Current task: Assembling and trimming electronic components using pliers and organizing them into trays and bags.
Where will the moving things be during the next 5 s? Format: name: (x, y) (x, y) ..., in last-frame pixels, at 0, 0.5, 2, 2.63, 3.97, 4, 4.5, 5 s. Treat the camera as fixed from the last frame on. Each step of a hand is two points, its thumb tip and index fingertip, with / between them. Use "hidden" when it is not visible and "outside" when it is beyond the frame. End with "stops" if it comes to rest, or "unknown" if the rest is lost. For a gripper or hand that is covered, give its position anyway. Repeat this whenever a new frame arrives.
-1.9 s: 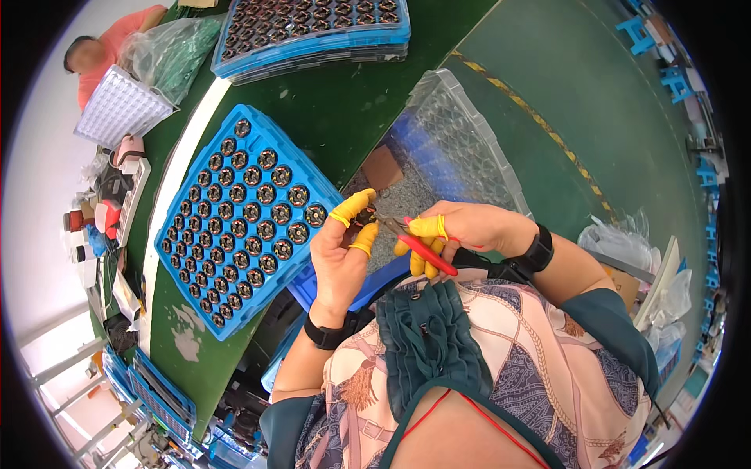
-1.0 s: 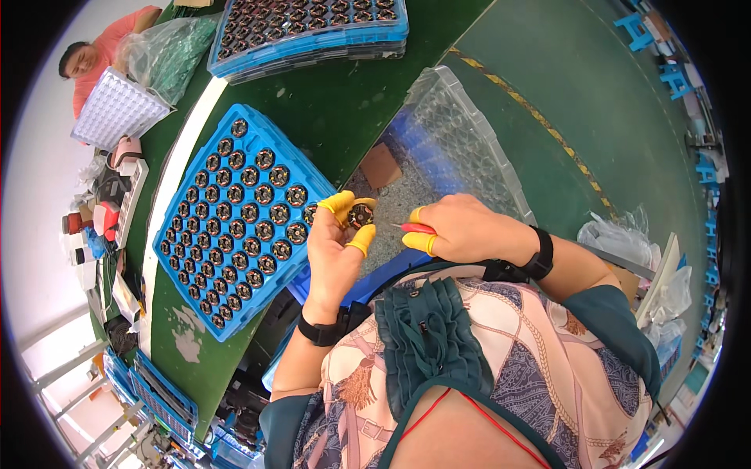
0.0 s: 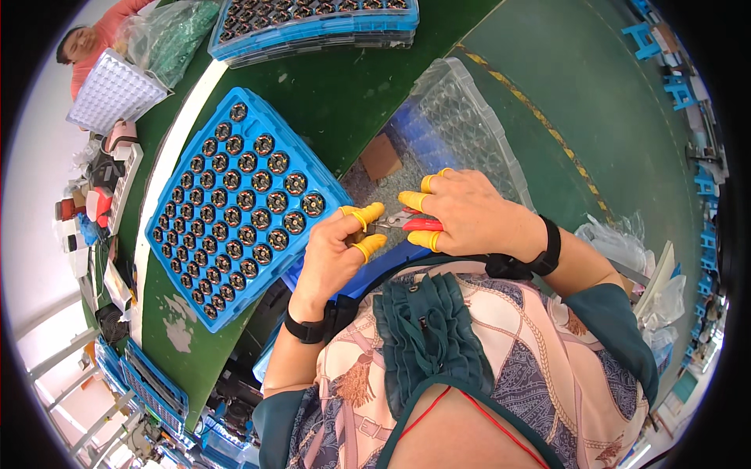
red-handled cutting pliers: (413, 223) (416, 230) (417, 224) (409, 227) (401, 214) (401, 214) (396, 219) (405, 234)
round black copper-coil component: (361, 230) (357, 233) (252, 127) stops
round black copper-coil component: (264, 144) (264, 144) (264, 144) (264, 144) (331, 200) (331, 204) (344, 215) (353, 217)
left hand: (380, 241)/(380, 211) (381, 248)/(373, 218) (244, 141)/(245, 135) (246, 170)/(236, 161) (322, 203)/(327, 183) (330, 207)/(331, 184) (358, 231)/(342, 194) (363, 232)/(351, 197)
right hand: (420, 237)/(412, 202) (415, 244)/(435, 232) (424, 238)/(432, 223) (418, 241)/(399, 199) (407, 227)/(408, 234) (407, 228)/(408, 234) (403, 231)/(408, 245) (407, 236)/(403, 256)

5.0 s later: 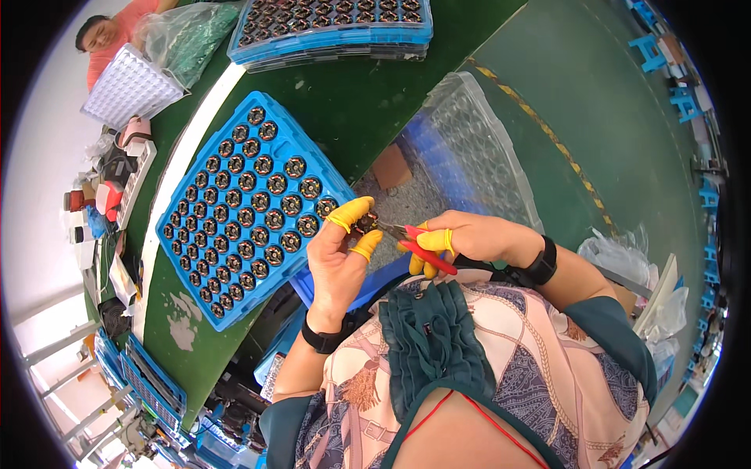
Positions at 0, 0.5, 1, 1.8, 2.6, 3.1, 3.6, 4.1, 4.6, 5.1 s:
red-handled cutting pliers: (414, 240) (412, 233) (415, 225) (410, 228) (413, 226) (416, 231) (419, 234) (419, 233) (425, 220) (433, 232)
round black copper-coil component: (365, 223) (370, 227) (357, 216) (362, 218) (369, 226) (370, 233) (365, 239) (364, 240) (367, 231) (276, 170)
left hand: (373, 237)/(364, 203) (372, 234)/(375, 209) (370, 229)/(355, 195) (371, 227)/(360, 202) (383, 243)/(376, 212) (383, 248)/(382, 218) (390, 250)/(384, 222) (392, 250)/(382, 221) (382, 248)/(371, 221) (286, 179)/(273, 159)
right hand: (416, 242)/(411, 262) (416, 242)/(420, 257) (418, 239)/(417, 213) (413, 240)/(415, 221) (423, 244)/(415, 199) (426, 245)/(415, 204) (428, 247)/(422, 220) (427, 244)/(422, 218) (427, 235)/(433, 222) (443, 247)/(436, 219)

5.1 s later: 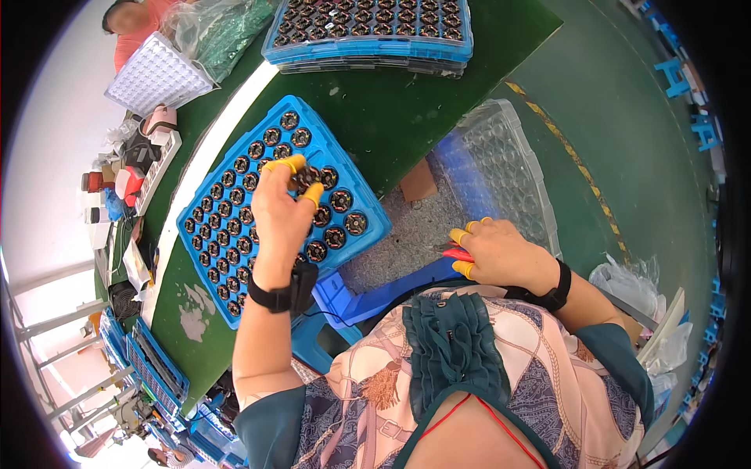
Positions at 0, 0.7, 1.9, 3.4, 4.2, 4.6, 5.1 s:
red-handled cutting pliers: (455, 252) (455, 248) (405, 186) (281, 256) (244, 298) (258, 321) (305, 296)
blue tray of coil components: (277, 209) (277, 209) (267, 216) (211, 280) (210, 313) (223, 297) (200, 322)
round black copper-coil component: (300, 137) (300, 137) (307, 131) (212, 214) (205, 264) (222, 242) (195, 278)
round black copper-coil component: (306, 178) (314, 156) (329, 143) (229, 221) (216, 271) (234, 250) (205, 287)
left hand: (316, 188)/(303, 167) (280, 181)/(274, 163) (224, 290)/(230, 278) (198, 336)/(200, 330) (207, 363)/(204, 359) (205, 360)/(204, 358) (242, 304)/(224, 294)
right hand: (463, 268)/(459, 239) (460, 263)/(465, 242) (392, 208)/(389, 191) (281, 279)/(279, 253) (244, 311)/(250, 301) (259, 334)/(265, 324) (308, 314)/(305, 293)

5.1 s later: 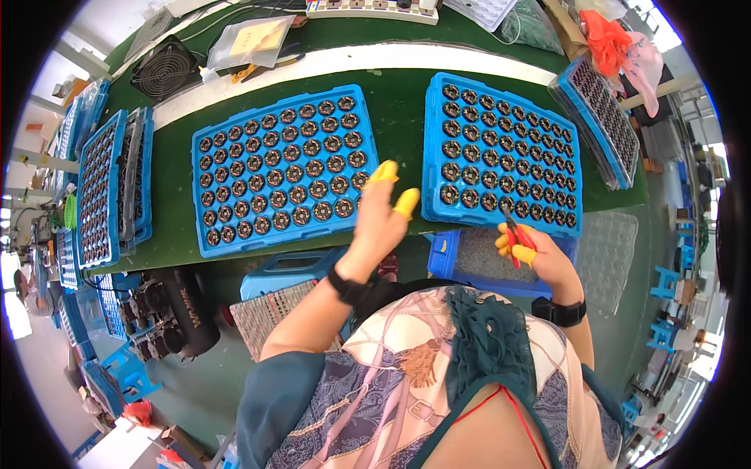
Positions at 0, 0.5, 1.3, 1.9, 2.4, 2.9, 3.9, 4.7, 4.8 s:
red-handled cutting pliers: (515, 234) (558, 244) (553, 259) (551, 268) (543, 273) (542, 278) (540, 265) stops
stacked blue trays of coil components: (505, 156) (509, 158) (536, 169) (551, 179) stops
round black copper-coil component: (448, 195) (449, 193) (476, 192) (484, 194) (517, 227) (527, 242) stops
round black copper-coil component: (469, 198) (474, 198) (506, 200) (522, 204) stops
round black copper-coil component: (451, 171) (455, 172) (489, 176) (504, 179) stops
left hand: (409, 193)/(392, 166) (444, 170)/(425, 151) (475, 172)/(467, 150) (478, 194)/(480, 180) (514, 217)/(523, 210) (528, 252)/(536, 228) (517, 250)/(527, 226) (521, 252)/(525, 230) (523, 254)/(527, 232)
right hand: (511, 250)/(501, 232) (555, 252)/(548, 237) (548, 269)/(544, 257) (547, 277)/(537, 269) (542, 279)/(527, 276) (546, 281)/(527, 278) (539, 273)/(535, 272) (544, 280)/(546, 252) (544, 278)/(546, 252)

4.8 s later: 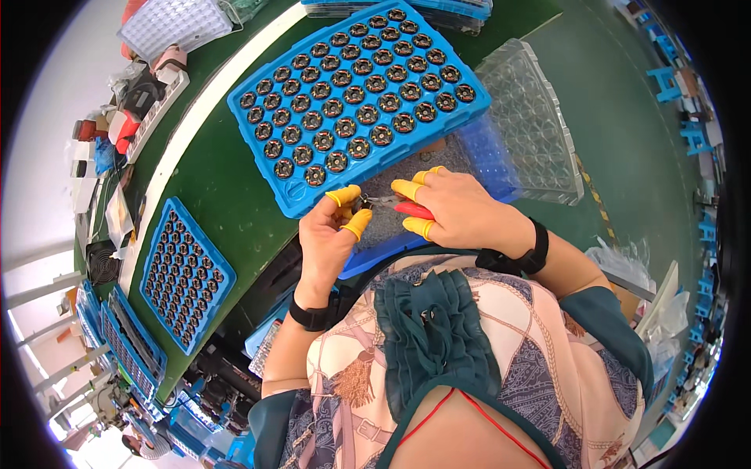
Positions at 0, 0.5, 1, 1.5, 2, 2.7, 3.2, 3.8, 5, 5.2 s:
round black copper-coil component: (359, 204) (359, 202) (362, 201) (295, 196) (295, 191) stops
round black copper-coil component: (315, 176) (315, 176) (315, 176) (315, 176) (315, 176) (333, 180) (361, 189) (371, 194) (367, 209) (369, 209)
left hand: (368, 216)/(357, 188) (364, 210)/(355, 188) (372, 203)/(363, 187) (293, 197)/(288, 186) (285, 192)/(277, 180) (328, 183)/(328, 169) (370, 206)/(361, 169) (370, 205)/(375, 180) (379, 223)/(376, 193) (378, 223)/(377, 193)
right hand: (415, 224)/(403, 188) (409, 219)/(408, 189) (414, 216)/(413, 195) (422, 225)/(422, 211) (420, 225)/(420, 211) (407, 214)/(407, 220) (408, 210)/(404, 226) (407, 217)/(422, 230) (417, 226)/(408, 189) (417, 225)/(411, 189)

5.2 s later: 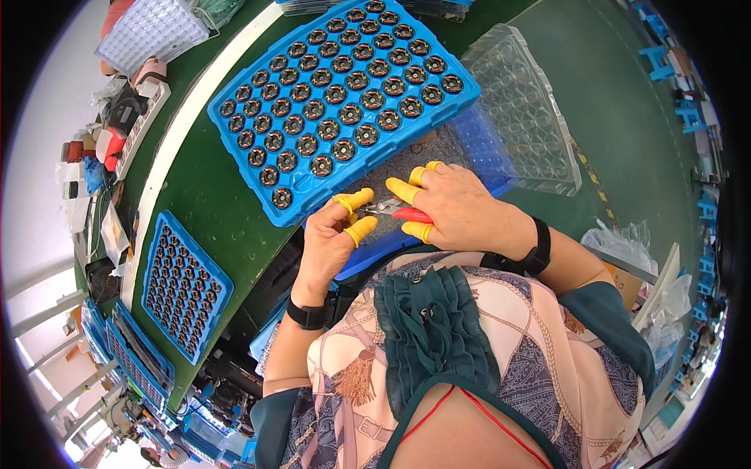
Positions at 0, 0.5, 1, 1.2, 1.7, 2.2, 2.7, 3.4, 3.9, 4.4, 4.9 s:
red-handled cutting pliers: (405, 212) (408, 217) (418, 227) (424, 227) (417, 218) (405, 210) (402, 211) (410, 219) (412, 221) (413, 207) (406, 211)
round black copper-coil component: (358, 212) (358, 219) (353, 217) (335, 203) (299, 183) stops
round black copper-coil component: (269, 176) (269, 176) (269, 176) (269, 176) (269, 176) (269, 176) (343, 188) (357, 193) (360, 199) (354, 197) (361, 211)
left hand: (369, 225)/(366, 195) (379, 229)/(373, 203) (370, 228)/(360, 205) (346, 213)/(333, 192) (307, 192)/(291, 176) (274, 186)/(254, 175) (353, 200)/(331, 173) (365, 207)/(353, 174) (362, 211)/(361, 187) (367, 209)/(358, 180) (371, 224)/(368, 195)
right hand: (409, 226)/(400, 188) (411, 227)/(406, 198) (426, 242)/(437, 228) (432, 240)/(439, 226) (425, 232)/(428, 217) (403, 225)/(398, 211) (398, 216)/(393, 228) (407, 213)/(395, 229) (405, 215)/(401, 236) (411, 220)/(423, 210) (410, 226)/(403, 192)

